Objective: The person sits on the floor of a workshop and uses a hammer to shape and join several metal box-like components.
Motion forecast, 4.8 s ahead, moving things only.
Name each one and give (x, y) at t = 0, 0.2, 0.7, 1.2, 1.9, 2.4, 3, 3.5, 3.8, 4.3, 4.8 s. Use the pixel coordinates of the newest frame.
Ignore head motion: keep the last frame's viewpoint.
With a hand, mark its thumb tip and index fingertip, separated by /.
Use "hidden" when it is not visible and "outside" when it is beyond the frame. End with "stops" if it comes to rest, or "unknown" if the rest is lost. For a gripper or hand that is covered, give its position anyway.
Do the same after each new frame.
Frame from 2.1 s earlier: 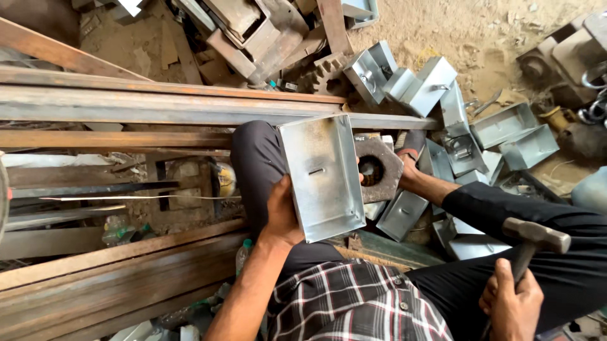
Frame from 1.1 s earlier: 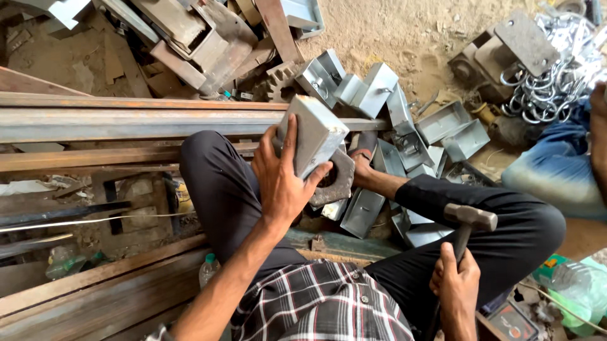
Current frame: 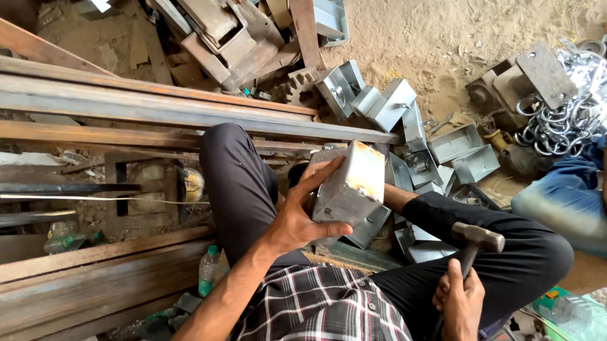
open galvanized metal box: (349, 188) (352, 191) (328, 225) (319, 214) (314, 210) (313, 210) (308, 209) (310, 209) (312, 209) (324, 209) (332, 213)
left hand: (346, 240)/(340, 160) (348, 249)/(342, 160) (317, 233)/(323, 198) (325, 229)/(314, 189) (318, 221)/(313, 198) (318, 222)/(314, 202) (315, 218)/(309, 198) (320, 217)/(309, 192) (323, 216)/(309, 190) (337, 225)/(328, 186) (346, 232)/(333, 191)
right hand: (454, 260)/(449, 275) (448, 260)/(445, 274) (430, 261)/(439, 269) (434, 268)/(441, 274) (438, 268)/(441, 270) (438, 267)/(442, 269) (437, 266)/(442, 266) (438, 267)/(443, 268) (439, 262)/(441, 266) (440, 260)/(440, 267) (475, 267)/(447, 266)

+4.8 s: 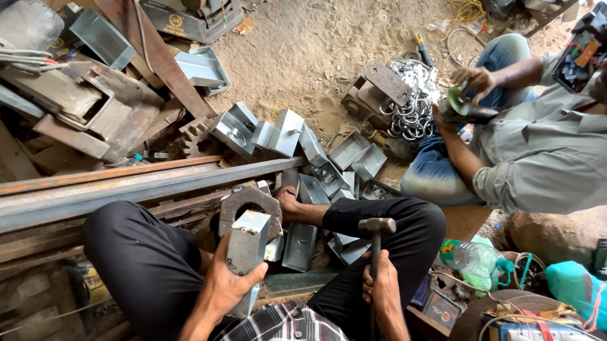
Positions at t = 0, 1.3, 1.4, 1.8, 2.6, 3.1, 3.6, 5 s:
open galvanized metal box: (248, 254) (241, 255) (242, 255) (238, 250) (244, 217) (253, 210) (255, 209) (258, 206)
hammer: (376, 242) (367, 240) (367, 240) (365, 239) (361, 241) (317, 218) (285, 196) (277, 187)
left hand: (266, 267)/(244, 231) (260, 266)/(239, 235) (260, 266)/(240, 235) (255, 264)/(231, 226) (251, 231)/(233, 198) (253, 219)/(236, 201) (249, 219)/(238, 198) (246, 214)/(242, 203)
right hand: (382, 250)/(364, 258) (359, 252)/(357, 263) (358, 253)/(356, 264) (356, 253)/(356, 264) (352, 255)/(352, 267) (314, 235)/(320, 241) (285, 211)/(293, 216) (281, 206)/(291, 207)

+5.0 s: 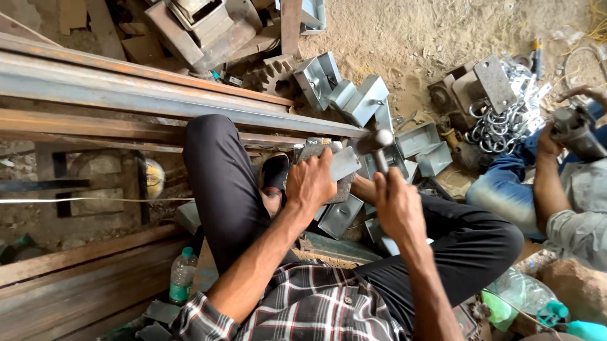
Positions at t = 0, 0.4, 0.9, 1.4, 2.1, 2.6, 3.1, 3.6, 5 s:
open galvanized metal box: (338, 167) (337, 167) (331, 171) (326, 189) (381, 204) (373, 200) (364, 229) (342, 211) (316, 202)
hammer: (378, 156) (418, 182) (427, 219) (471, 265) (468, 263) (466, 261) (464, 260) (460, 260) (451, 261)
left hand: (323, 170)/(322, 158) (328, 174)/(324, 146) (336, 187)/(325, 153) (339, 213)/(321, 165) (381, 253)/(371, 166) (375, 253)/(360, 169) (324, 200)/(386, 199) (322, 202)/(338, 198) (309, 181)/(320, 190)
right hand: (377, 176)/(385, 181) (403, 196)/(409, 199) (421, 234)/(420, 241) (460, 276)/(443, 278) (459, 272)/(443, 277) (456, 270)/(441, 277) (453, 271)/(438, 277) (450, 272)/(436, 276) (438, 269)/(430, 278)

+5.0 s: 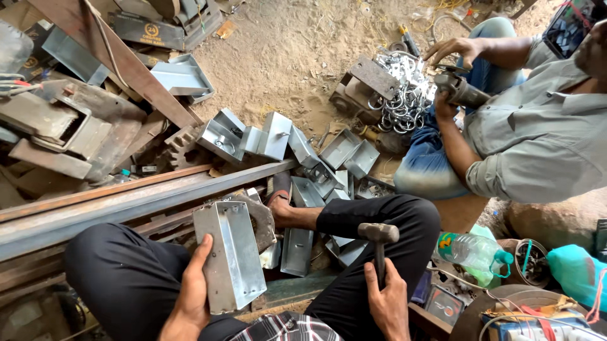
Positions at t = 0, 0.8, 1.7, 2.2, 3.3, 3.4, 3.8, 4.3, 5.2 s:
open galvanized metal box: (230, 256) (234, 256) (205, 242) (167, 229) (219, 238) (223, 237) (233, 228) (238, 225) (237, 226)
hammer: (378, 248) (378, 249) (386, 246) (386, 246) (387, 242) (382, 245) (342, 246) (290, 228) (244, 211)
left hand: (209, 241)/(233, 241) (204, 243)/(239, 242) (214, 240)/(192, 211) (182, 231)/(133, 213) (250, 252)/(198, 216) (251, 254)/(204, 214) (257, 247)/(210, 208) (261, 245)/(216, 206) (259, 244)/(216, 207)
right hand: (368, 262)/(370, 272) (367, 261)/(369, 271) (393, 259)/(374, 266) (392, 261)/(374, 268) (381, 254)/(378, 269) (377, 256)/(375, 272) (341, 264)/(349, 270) (296, 256)/(301, 225) (254, 237)/(256, 214)

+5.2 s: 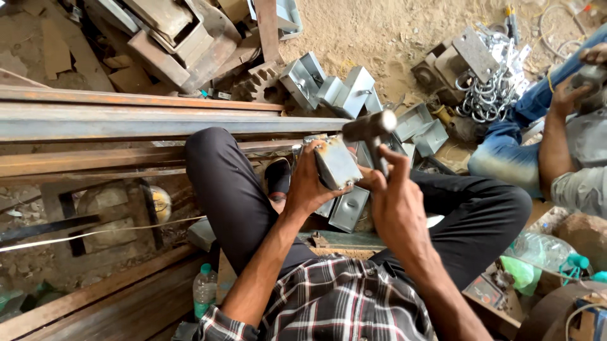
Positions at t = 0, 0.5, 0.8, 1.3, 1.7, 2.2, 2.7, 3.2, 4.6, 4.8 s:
open galvanized metal box: (336, 164) (339, 163) (336, 165) (339, 163) (336, 165) (333, 164) (326, 198) (327, 195) (332, 165) (336, 164)
hammer: (375, 146) (392, 146) (389, 168) (396, 174) (382, 174) (399, 144) (459, 223) (468, 222) (482, 220) (461, 212)
left hand: (352, 187)/(321, 141) (351, 187)/(321, 140) (349, 186)/(319, 141) (352, 188)/(323, 141) (352, 187)/(321, 140) (350, 189)/(319, 140) (295, 202)/(321, 184) (324, 200)/(322, 170) (339, 178)/(330, 146) (339, 178)/(329, 148)
right hand: (378, 173)/(385, 152) (389, 174)/(400, 152) (388, 193)/(401, 168) (399, 200)/(407, 176) (387, 200)/(395, 177) (398, 171)/(408, 152) (449, 239)/(466, 228) (460, 240)/(477, 226) (474, 237)/(483, 223) (452, 230)/(467, 213)

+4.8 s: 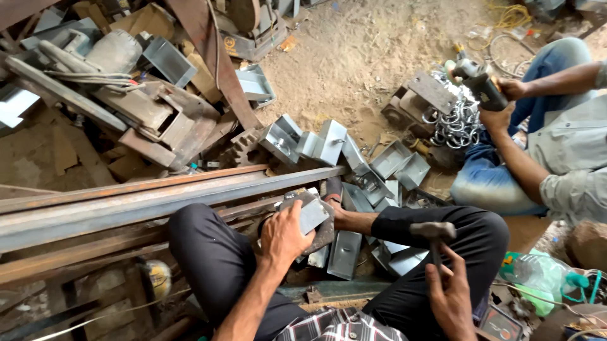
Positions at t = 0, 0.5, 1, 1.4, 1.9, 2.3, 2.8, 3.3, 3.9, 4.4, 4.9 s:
open galvanized metal box: (306, 217) (308, 216) (305, 217) (303, 215) (305, 215) (304, 214) (302, 214) (304, 217) (304, 215) (302, 216) (303, 231)
hammer: (434, 246) (384, 237) (398, 251) (357, 227) (346, 226) (348, 224) (353, 212) (334, 211) (341, 201) (346, 228) (423, 254)
left hand: (311, 230)/(298, 202) (311, 230)/(299, 208) (312, 229)/(298, 203) (308, 228)/(298, 207) (307, 225)/(298, 209) (306, 222)/(296, 208) (302, 223)/(292, 209) (302, 225)/(292, 212) (300, 222)/(291, 209) (302, 223)/(290, 210) (309, 238)/(305, 210)
right hand: (429, 266)/(441, 246) (389, 254)/(386, 235) (393, 265)/(400, 241) (357, 251)/(360, 216) (348, 253)/(348, 220) (349, 250)/(350, 217) (355, 240)/(360, 211) (340, 235)/(340, 206) (345, 228)/(346, 198) (353, 249)/(352, 221) (419, 281)/(431, 251)

